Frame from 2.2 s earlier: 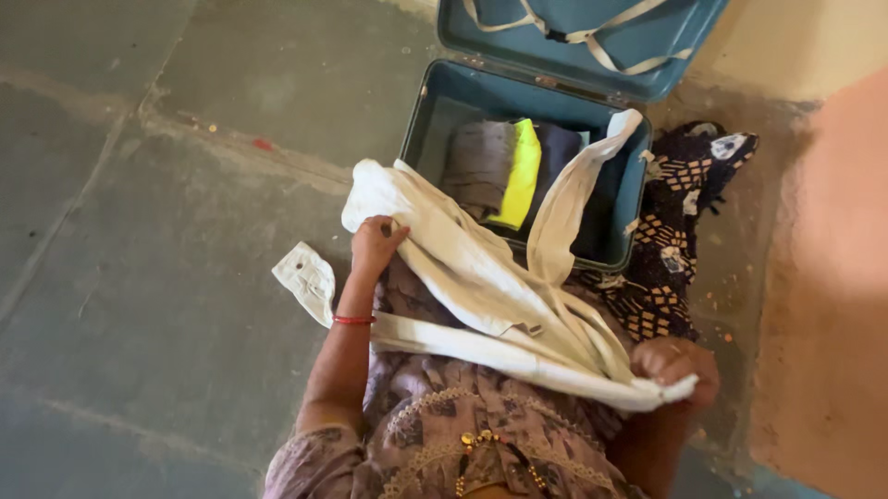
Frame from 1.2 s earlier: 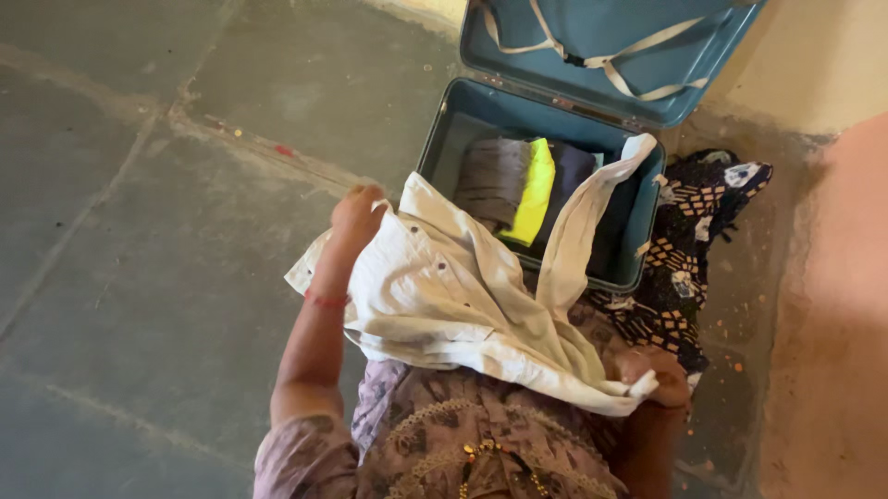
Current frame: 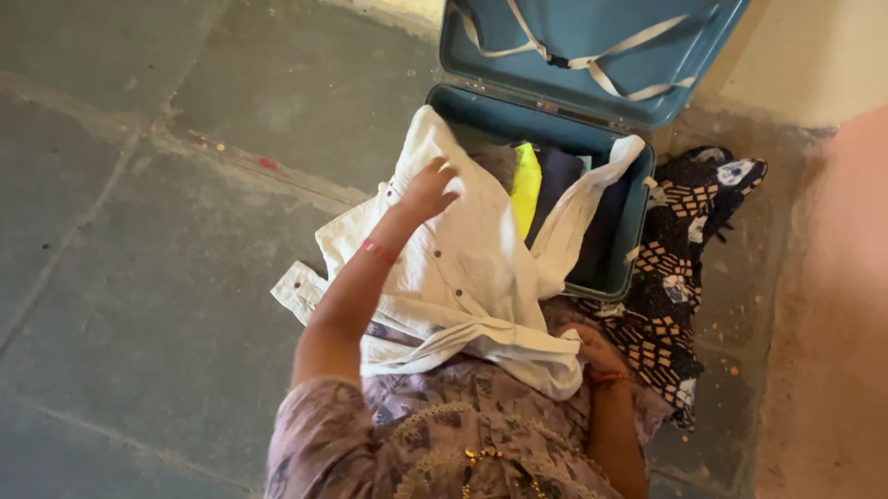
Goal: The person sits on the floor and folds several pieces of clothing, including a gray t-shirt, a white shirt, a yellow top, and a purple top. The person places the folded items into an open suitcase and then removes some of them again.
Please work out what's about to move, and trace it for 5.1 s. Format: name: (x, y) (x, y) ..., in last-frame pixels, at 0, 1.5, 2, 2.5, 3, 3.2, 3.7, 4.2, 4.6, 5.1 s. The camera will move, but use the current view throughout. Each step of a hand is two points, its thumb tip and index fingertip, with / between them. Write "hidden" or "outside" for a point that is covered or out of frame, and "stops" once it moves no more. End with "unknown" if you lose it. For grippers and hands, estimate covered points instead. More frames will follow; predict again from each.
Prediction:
white button-up shirt: (458, 270) (464, 282) (462, 283) (463, 278) (465, 281) (461, 280) (468, 284) stops
left hand: (457, 195)/(458, 171) (365, 331)/(362, 323) (268, 301)/(271, 287) (353, 239)/(353, 226) (426, 297)/(413, 266) (418, 297)/(413, 273) (365, 251)/(365, 245) (405, 187)/(391, 168) (392, 218)/(374, 215) (347, 217)/(333, 206)
right hand: (566, 337)/(551, 333) (659, 433)/(647, 419) (645, 426)/(630, 407) (657, 419)/(648, 405) (651, 417)/(644, 403) (672, 426)/(663, 407) (669, 424)/(658, 407) (676, 421)/(663, 407) (662, 413)/(654, 402) (679, 422)/(665, 406)

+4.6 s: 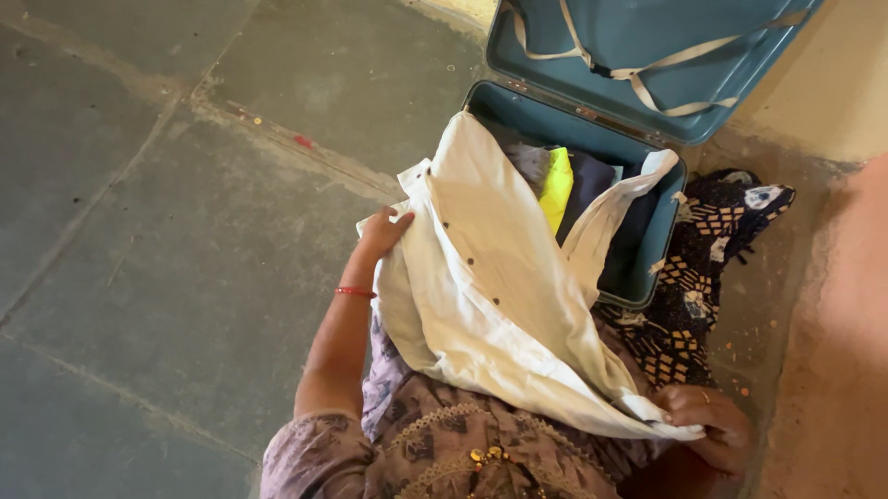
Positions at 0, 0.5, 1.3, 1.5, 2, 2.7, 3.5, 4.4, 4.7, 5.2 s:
white button-up shirt: (493, 291) (489, 295) (504, 300) (504, 292) (492, 283) (471, 263) (525, 311) (504, 295) (503, 299) (536, 330)
left hand: (411, 218)/(393, 213) (366, 214)/(354, 202) (474, 277)/(451, 232) (511, 332)/(508, 280) (529, 319)/(533, 291) (630, 209)/(622, 192) (620, 96)/(630, 91) (400, 138)/(399, 124) (437, 204)/(428, 186) (521, 315)/(533, 286)
right hand: (679, 437)/(672, 425) (697, 447)/(684, 431) (697, 460)/(679, 448) (692, 459)/(673, 449) (617, 402)/(599, 391) (536, 353)/(533, 351) (667, 461)/(643, 454) (697, 486)/(685, 480) (704, 484)/(689, 475) outside

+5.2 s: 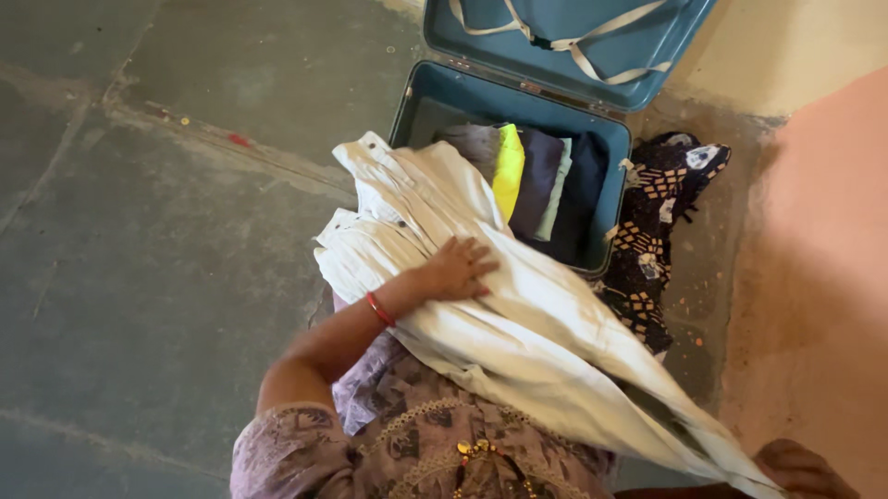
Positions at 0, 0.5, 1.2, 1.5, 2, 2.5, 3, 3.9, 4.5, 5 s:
white button-up shirt: (499, 305) (496, 304) (499, 295) (483, 314) (501, 314) (507, 296) (495, 296) (466, 282) (454, 271) (457, 280)
left hand: (484, 293)/(494, 262) (477, 226)/(487, 217) (412, 134)/(418, 122) (331, 208)/(336, 197) (339, 202)/(341, 194) (413, 141)/(410, 122) (353, 226)/(344, 212) (308, 232)/(321, 230) (269, 250)/(268, 248) (284, 265)/(291, 265)
right hand: outside/(755, 492) outside/(753, 490) (769, 485)/(748, 472) (762, 472)/(743, 459) (773, 428)/(782, 424) (770, 395)/(777, 405) (756, 408)/(766, 410) (659, 388)/(665, 369) (530, 387)/(525, 382) (513, 396)/(508, 353)

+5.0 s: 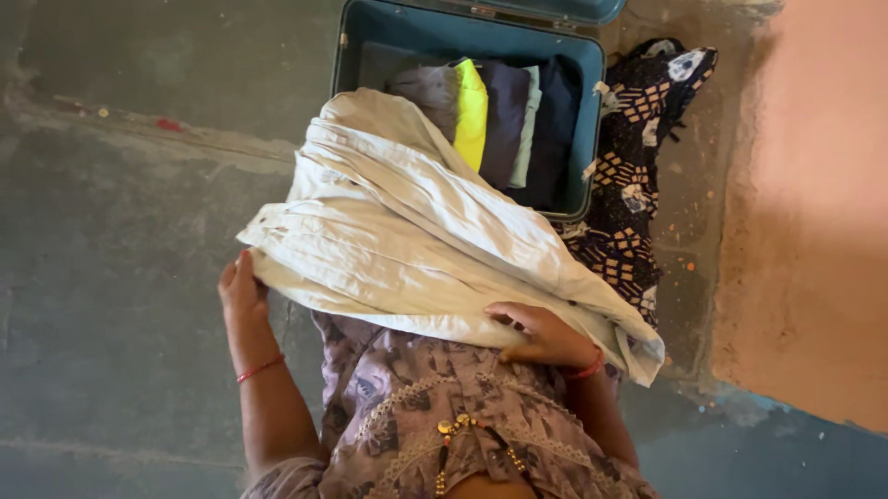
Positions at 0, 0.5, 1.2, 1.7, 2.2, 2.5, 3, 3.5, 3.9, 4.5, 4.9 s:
white button-up shirt: (430, 243) (432, 246) (436, 245) (424, 246) (442, 248) (437, 232) (457, 220) (472, 236) (462, 224) (424, 191) (410, 185)
left hand: (246, 250)/(254, 248) (266, 228)/(265, 226) (247, 271)/(260, 266) (247, 259)/(244, 246) (243, 262)/(236, 252) (254, 180)/(245, 176) (414, 200)/(380, 153) (453, 216)/(435, 172) (499, 281)/(510, 241) (509, 296)/(524, 257) (514, 288)/(521, 261)
right hand: (499, 357)/(490, 314) (495, 359)/(485, 336) (492, 359)/(480, 334) (505, 357)/(496, 341) (520, 327)/(522, 312) (541, 271)/(548, 264) (538, 255)/(549, 244) (672, 304)/(683, 298) (630, 338)/(637, 326) (562, 247)/(558, 222) (547, 265)/(550, 234)

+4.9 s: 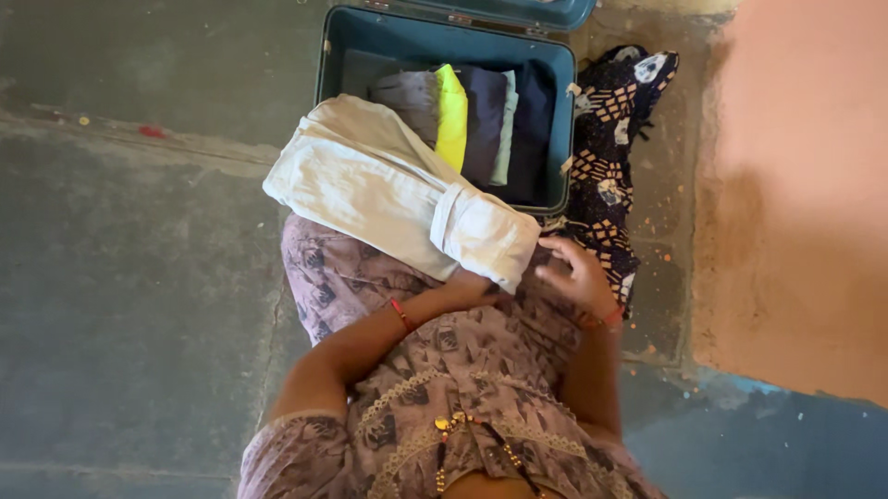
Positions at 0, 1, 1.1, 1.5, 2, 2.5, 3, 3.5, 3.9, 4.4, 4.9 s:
white button-up shirt: (402, 194) (419, 231) (421, 246) (439, 222) (449, 204) (442, 187) (437, 181) (434, 198) (438, 244) (438, 238) (436, 223)
left hand: (505, 296)/(511, 269) (427, 283)/(441, 275) (414, 255)/(433, 248) (379, 136)/(392, 137) (379, 151)/(385, 149) (418, 259)/(442, 254) (420, 231)/(433, 237) (414, 270)/(404, 250) (404, 294)/(415, 254) (414, 295)/(412, 271) (397, 216)/(384, 226)
right hand: (536, 272)/(539, 242) (537, 310)/(518, 269) (545, 340)/(524, 299) (535, 340)/(511, 300) (480, 309)/(460, 301) (458, 247)/(446, 222) (449, 270)/(449, 223) (460, 261)/(432, 235) (476, 301)/(442, 283) (473, 298)/(466, 254) (460, 204)/(463, 178)

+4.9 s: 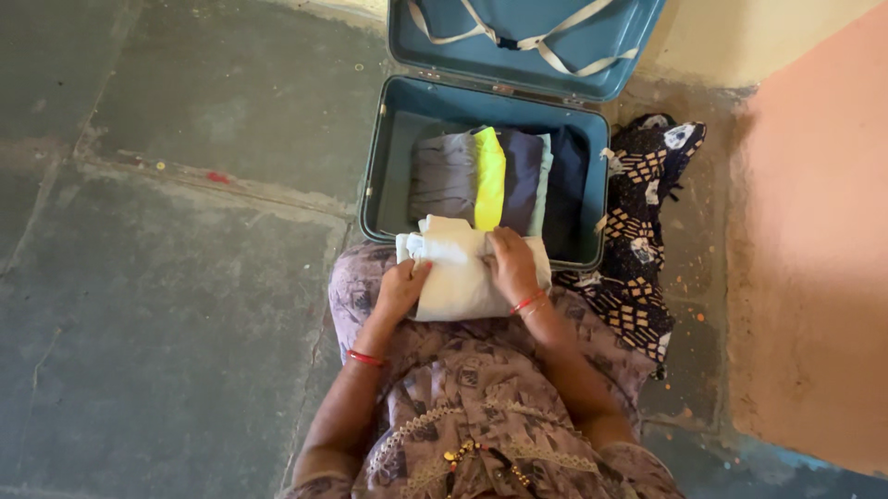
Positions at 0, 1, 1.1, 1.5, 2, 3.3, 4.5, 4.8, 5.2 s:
white button-up shirt: (465, 273) (470, 265) (472, 265) (469, 270) (455, 332) (452, 155) (435, 187) stops
left hand: (428, 266)/(414, 275) (424, 299)/(422, 296) (425, 300)/(424, 296) (448, 298)/(464, 305) (462, 292)/(478, 292) (531, 308)/(542, 306) (530, 303)/(541, 297) (501, 266)/(503, 245) (462, 198)/(456, 148)
right hand: (488, 255)/(491, 231) (442, 312)/(446, 273) (446, 309)/(447, 273) (488, 304)/(486, 274) (537, 335)/(540, 313) (471, 160)/(474, 137) (415, 193)/(429, 161) (415, 193)/(430, 163) (412, 199)/(425, 166)

